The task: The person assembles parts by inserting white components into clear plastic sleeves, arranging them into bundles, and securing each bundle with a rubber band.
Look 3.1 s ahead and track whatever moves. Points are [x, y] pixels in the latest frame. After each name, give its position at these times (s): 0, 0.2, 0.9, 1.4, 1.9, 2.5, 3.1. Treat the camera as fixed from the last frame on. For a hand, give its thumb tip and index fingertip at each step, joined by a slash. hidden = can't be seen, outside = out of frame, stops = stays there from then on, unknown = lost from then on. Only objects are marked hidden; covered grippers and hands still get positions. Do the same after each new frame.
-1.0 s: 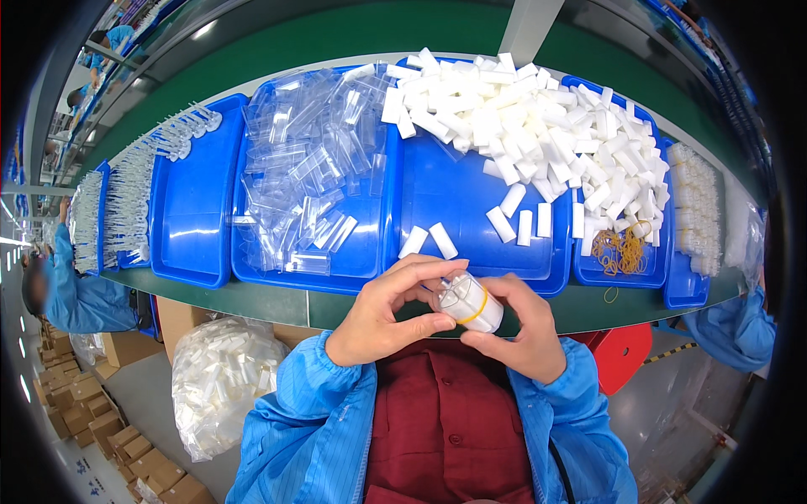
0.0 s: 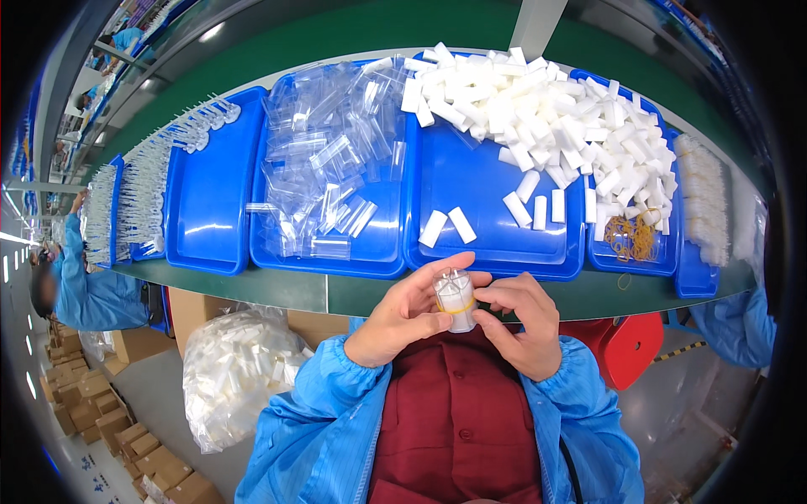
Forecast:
rubber-banded bundle of white parts in clear sleeves: [455, 300] [454, 301] [467, 301] [477, 281] [481, 282] [483, 292] [479, 297]
left hand: [456, 317]/[470, 254] [456, 324]/[472, 256] [472, 323]/[478, 251] [472, 315]/[467, 254] [469, 311]/[469, 259] [469, 309]/[471, 262] [471, 303]/[476, 260]
right hand: [479, 315]/[483, 293] [475, 319]/[482, 296] [489, 310]/[497, 281] [498, 302]/[507, 251] [501, 306]/[507, 258] [488, 317]/[498, 260] [483, 320]/[491, 270]

